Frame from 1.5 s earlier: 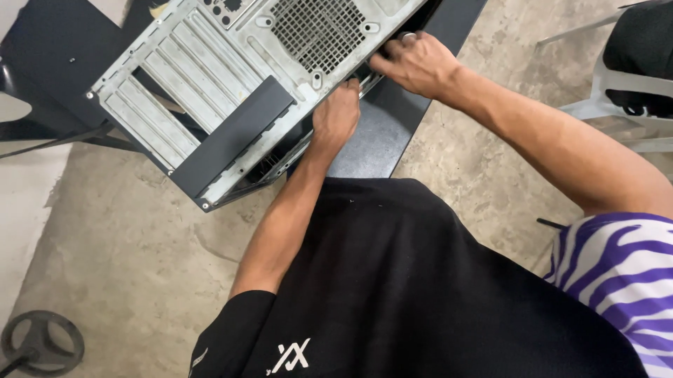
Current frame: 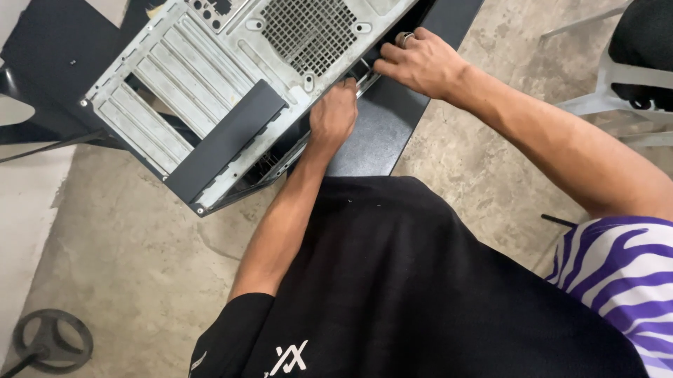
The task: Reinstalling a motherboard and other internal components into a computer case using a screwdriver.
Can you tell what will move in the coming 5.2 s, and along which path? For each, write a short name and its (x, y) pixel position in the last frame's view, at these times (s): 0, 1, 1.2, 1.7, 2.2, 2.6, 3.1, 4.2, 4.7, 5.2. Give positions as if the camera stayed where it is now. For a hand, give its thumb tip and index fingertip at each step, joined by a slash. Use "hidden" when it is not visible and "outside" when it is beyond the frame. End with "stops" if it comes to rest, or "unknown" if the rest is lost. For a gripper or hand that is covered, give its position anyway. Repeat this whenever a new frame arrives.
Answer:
open metal computer case: (252, 86) (232, 95) (229, 93) (230, 82) (232, 68) (232, 62) (234, 67) (230, 69) (232, 74) (222, 72)
yellow-handled screwdriver: hidden (375, 89) (375, 89) (375, 89) (375, 89) (375, 89) hidden hidden (457, 47) (408, 46)
left hand: (346, 93)/(349, 93) (357, 82)/(348, 93) (358, 80)/(348, 93) (357, 77)/(347, 87) (388, 65)/(385, 22) (386, 36)/(382, 29) (392, 32)/(388, 25) (377, 34)/(371, 34) (361, 55)/(362, 43) (363, 52)/(363, 42)
right hand: (394, 63)/(384, 63) (385, 69)/(398, 59) (386, 68)/(400, 46) (387, 66)/(399, 47) (388, 68)/(400, 49) (389, 66)/(401, 48) (397, 61)/(409, 41) (381, 45)/(383, 37) (480, 49)/(487, 44) (416, 42)/(416, 35)

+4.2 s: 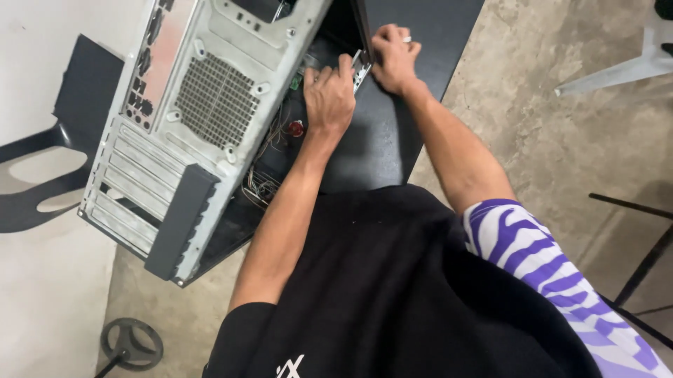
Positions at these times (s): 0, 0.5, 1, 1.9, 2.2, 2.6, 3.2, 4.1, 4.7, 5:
yellow-handled screwdriver: hidden (433, 68) (375, 81) (364, 88) (361, 89) (359, 89) hidden hidden hidden (364, 84)
left hand: (353, 64)/(347, 65) (346, 81)/(345, 69) stops
right hand: (371, 62)/(372, 53) (464, 63)/(471, 55) (388, 70)/(387, 64) (369, 85)/(362, 76) (377, 85)/(355, 79) (363, 88)/(365, 88) (369, 81)/(373, 85) (371, 79)/(383, 86) (364, 78)/(372, 79) (365, 77)/(373, 77)

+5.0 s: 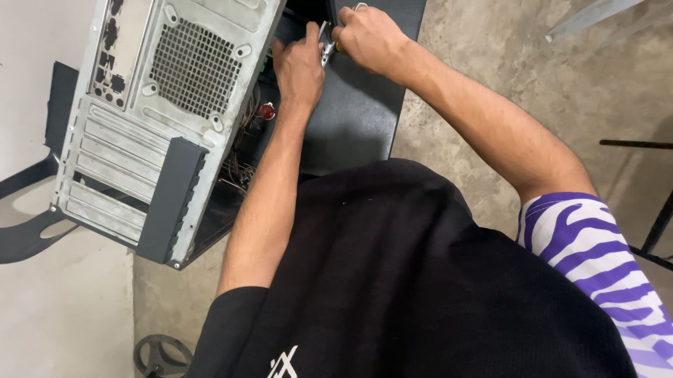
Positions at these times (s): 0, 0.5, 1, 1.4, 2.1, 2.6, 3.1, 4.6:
yellow-handled screwdriver: (338, 46) (335, 47) (332, 48) (336, 48) hidden hidden hidden (348, 62)
right hand: (338, 41)/(347, 40) (337, 43)/(346, 43) (335, 45)/(346, 41) (333, 45)/(346, 41) (335, 41)/(344, 40) (323, 47)/(344, 51) (337, 44)/(345, 47) (374, 53)/(368, 40)

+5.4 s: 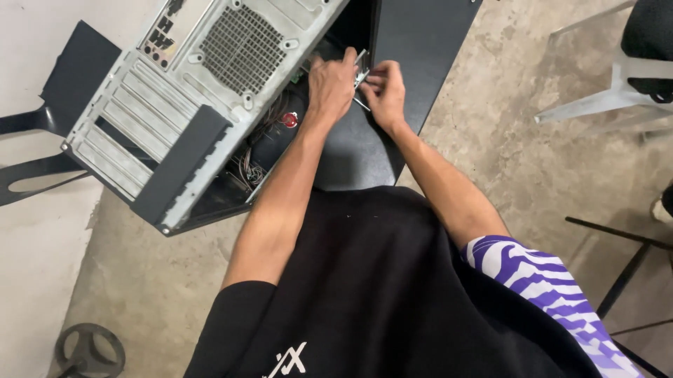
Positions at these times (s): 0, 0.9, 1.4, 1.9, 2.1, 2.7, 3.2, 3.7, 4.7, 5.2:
open metal computer case: (219, 97) (218, 100) (217, 103) (217, 108) (215, 111) (213, 107) (211, 102) (209, 110) (210, 117) (211, 109)
left hand: (357, 64)/(352, 59) (364, 63)/(357, 59) (358, 58)/(353, 56) (359, 59)/(353, 55) (355, 54)/(351, 49) (352, 51)/(346, 44) stops
right hand: (363, 83)/(376, 72) (368, 83)/(373, 62) (367, 76)/(371, 56) (372, 71)/(373, 55) (369, 65)/(370, 49) (372, 59)/(372, 45) (364, 75)/(372, 44) (363, 78)/(369, 39) (369, 66)/(375, 36) (371, 66)/(374, 38)

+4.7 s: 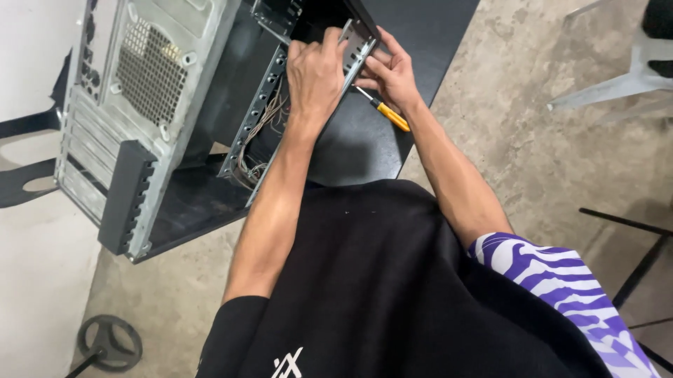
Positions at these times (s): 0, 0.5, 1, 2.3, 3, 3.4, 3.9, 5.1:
open metal computer case: (203, 118) (204, 110) (203, 109) (217, 100) (223, 106) stops
yellow-handled screwdriver: (383, 108) (383, 108) (383, 108) (393, 115) (389, 69) (381, 70) (376, 73) (374, 70)
left hand: (344, 41)/(340, 39) (347, 43)/(344, 40) (347, 43)/(345, 40) (357, 64)/(352, 62) stops
right hand: (366, 59)/(372, 27) (368, 59)/(371, 29) (371, 60)/(373, 30) (400, 125)/(402, 119) (385, 65)/(392, 60) (379, 63)/(386, 61) (371, 69)/(377, 65) (373, 70)/(380, 55)

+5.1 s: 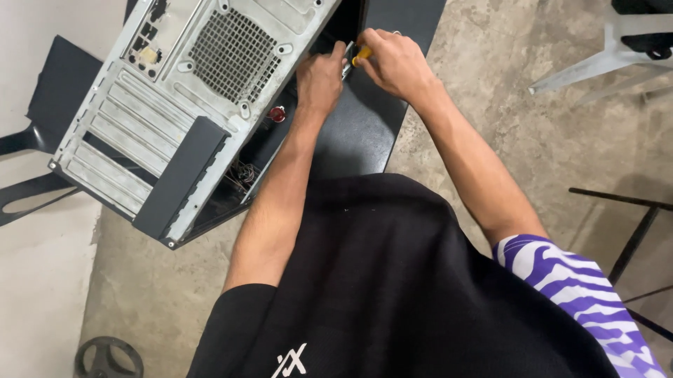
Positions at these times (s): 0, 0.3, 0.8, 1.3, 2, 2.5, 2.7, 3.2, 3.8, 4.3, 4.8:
yellow-handled screwdriver: (360, 58) (364, 66) hidden hidden hidden hidden hidden (367, 94) (375, 95) stops
right hand: (358, 60)/(363, 44) (369, 58)/(368, 58) (350, 74)/(378, 73) (370, 65)/(376, 71) (374, 68)/(369, 70) (363, 67)/(363, 72) (368, 65)/(366, 68) (380, 81)/(381, 85) (340, 72)/(349, 72) (342, 64)/(350, 76) (359, 68)/(360, 49)

